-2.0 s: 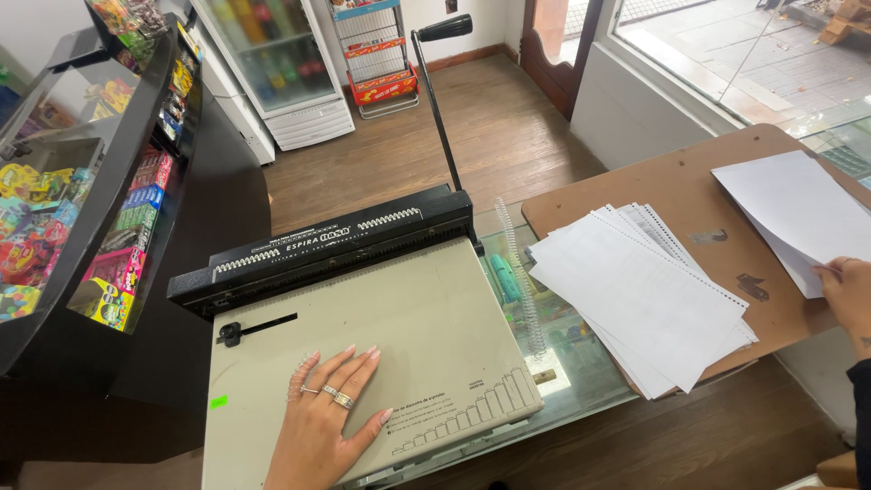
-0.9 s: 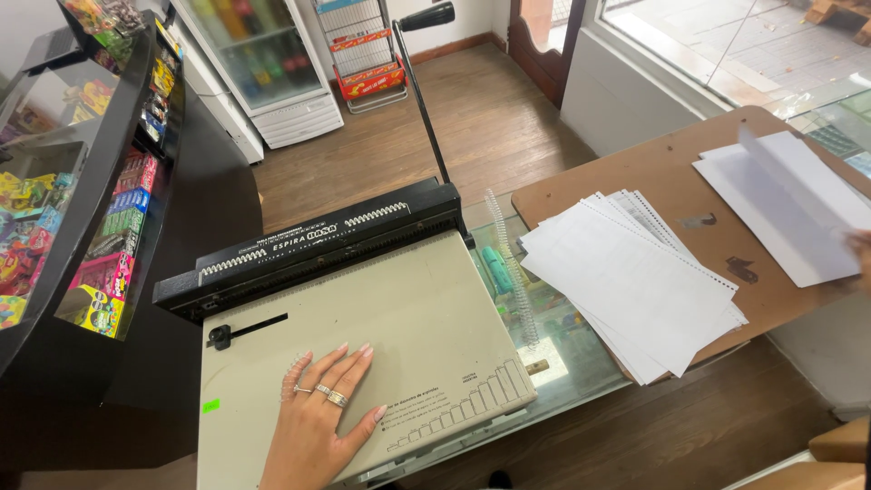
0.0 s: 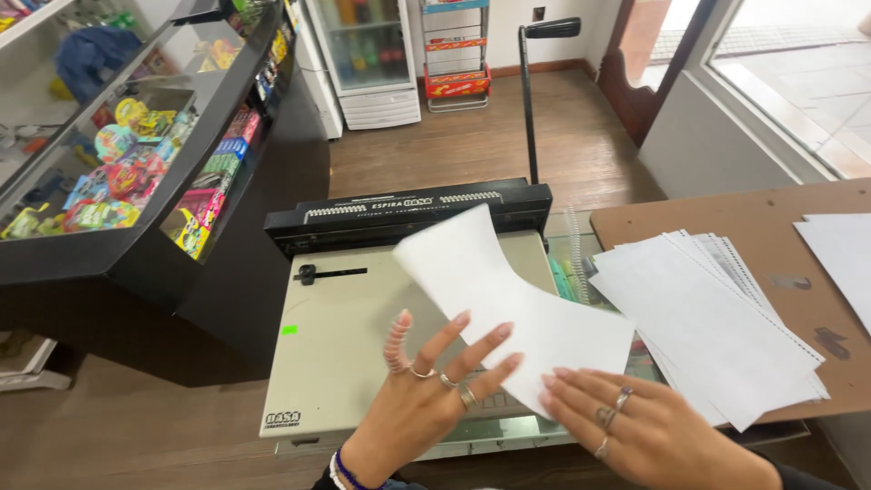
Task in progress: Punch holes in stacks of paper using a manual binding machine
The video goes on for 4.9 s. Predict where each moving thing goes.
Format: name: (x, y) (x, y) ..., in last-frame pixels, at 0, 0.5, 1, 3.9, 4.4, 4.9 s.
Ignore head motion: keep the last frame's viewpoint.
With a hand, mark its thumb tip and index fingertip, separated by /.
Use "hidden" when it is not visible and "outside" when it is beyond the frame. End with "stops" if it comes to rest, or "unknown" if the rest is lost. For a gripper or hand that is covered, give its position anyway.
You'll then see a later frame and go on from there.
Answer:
black binding machine lever: (528, 105) (528, 105) (528, 105) hidden hidden (627, 307)
white paper sheet: (510, 310) (433, 313) (418, 288) (418, 298) (416, 296) (411, 294)
left hand: (461, 363)/(523, 354) (361, 363)/(393, 340) (339, 334)/(372, 306) (442, 345)/(395, 279) (437, 340)/(399, 283) (430, 347)/(419, 301)
right hand: (584, 432)/(542, 398) (537, 353)/(495, 347) (508, 320)/(475, 307) unknown

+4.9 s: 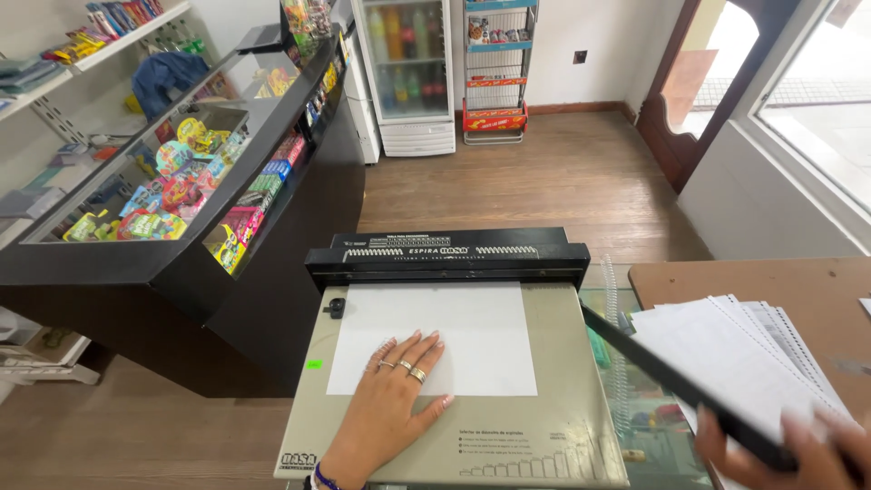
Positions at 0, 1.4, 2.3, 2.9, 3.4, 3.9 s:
black binding machine lever: (667, 377) (577, 179) (565, 170) stops
white paper sheet: (435, 338) (436, 350) (496, 427) (744, 405) (744, 417) (744, 417)
left hand: (451, 396)/(442, 344) (464, 431)/(474, 393) outside (533, 482)/(541, 452) (480, 461)/(485, 428) (467, 456)/(473, 427)
right hand: (706, 372)/(805, 391) (566, 117)/(582, 94) outside/(578, 464) outside/(786, 467) outside outside

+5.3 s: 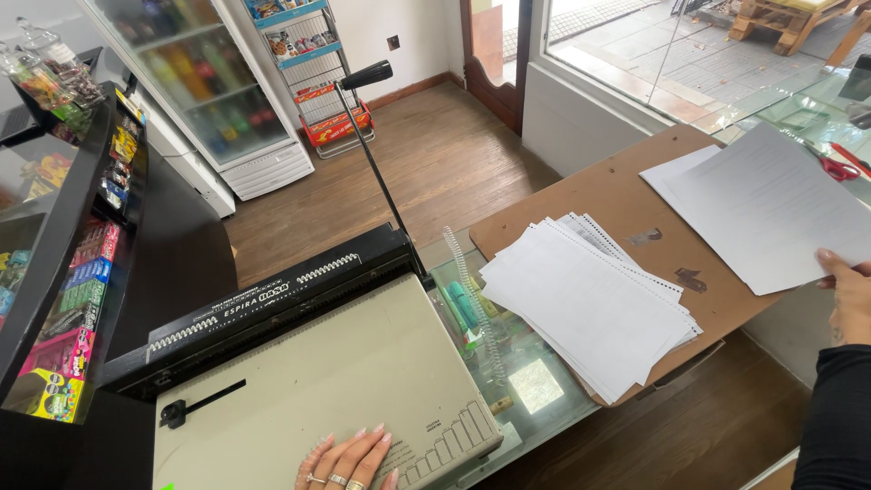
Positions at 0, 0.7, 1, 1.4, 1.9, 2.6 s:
printed paper sheet: (776, 208) (769, 227) (758, 235) stops
right hand: (822, 243)/(846, 262) (816, 244)/(838, 254) (799, 254)/(857, 262) (805, 257)/(863, 244) (823, 262)/(854, 229) (819, 261)/outside

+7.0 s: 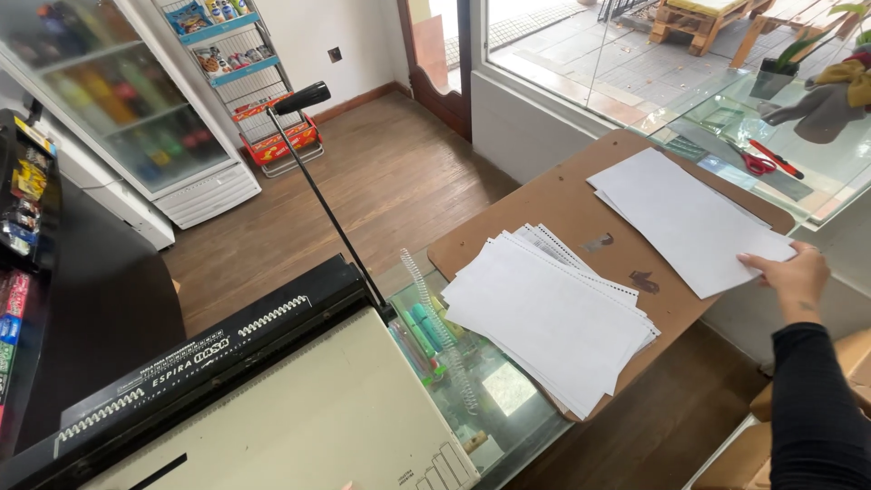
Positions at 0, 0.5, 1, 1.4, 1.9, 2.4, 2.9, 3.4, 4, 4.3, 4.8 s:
printed paper sheet: (691, 220) (716, 220) (534, 221) (335, 475) (318, 478) (323, 471) (476, 321) (643, 198) (642, 191) (568, 249) (497, 456)
right hand: (738, 252)/(797, 243) (758, 236)/(771, 256) (630, 292)/(625, 283) (447, 474)/(414, 477) (436, 459)/(397, 469) (442, 449)/(402, 461) (550, 294)/(553, 284) (705, 268)/(713, 268) (738, 235)/(739, 224) (677, 214)/(669, 205) (381, 355)/(381, 350)

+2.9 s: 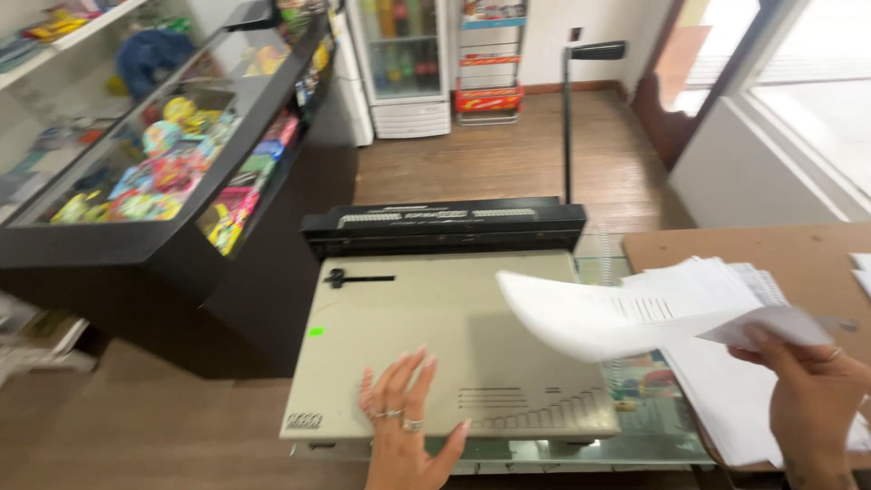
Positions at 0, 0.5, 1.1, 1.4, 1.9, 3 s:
printed paper sheet: (646, 316) outside outside (798, 300) (649, 416) (410, 309)
left hand: (468, 422)/(435, 363) (456, 422)/(436, 369) (456, 421)/(437, 372) (450, 418)/(419, 366) (499, 368)/(550, 392) (372, 354)/(384, 304)
right hand: (751, 331)/(759, 324) outside outside outside (589, 280)/(584, 278) outside

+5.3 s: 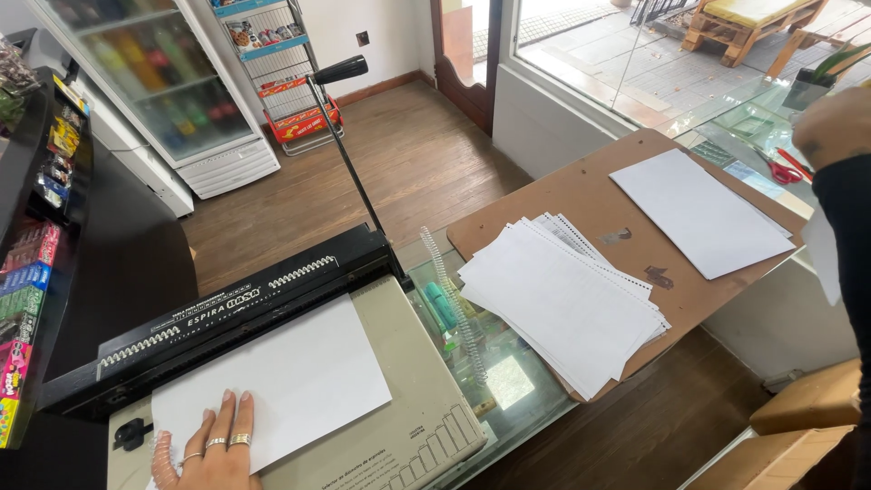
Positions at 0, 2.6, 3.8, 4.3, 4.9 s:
black binding machine lever: (344, 154) (311, 165) hidden hidden (412, 272)
left hand: (234, 468)/(241, 394) (329, 429)/(285, 374) (337, 431)/(279, 374) (331, 432)/(267, 378) (331, 439)/(259, 385)

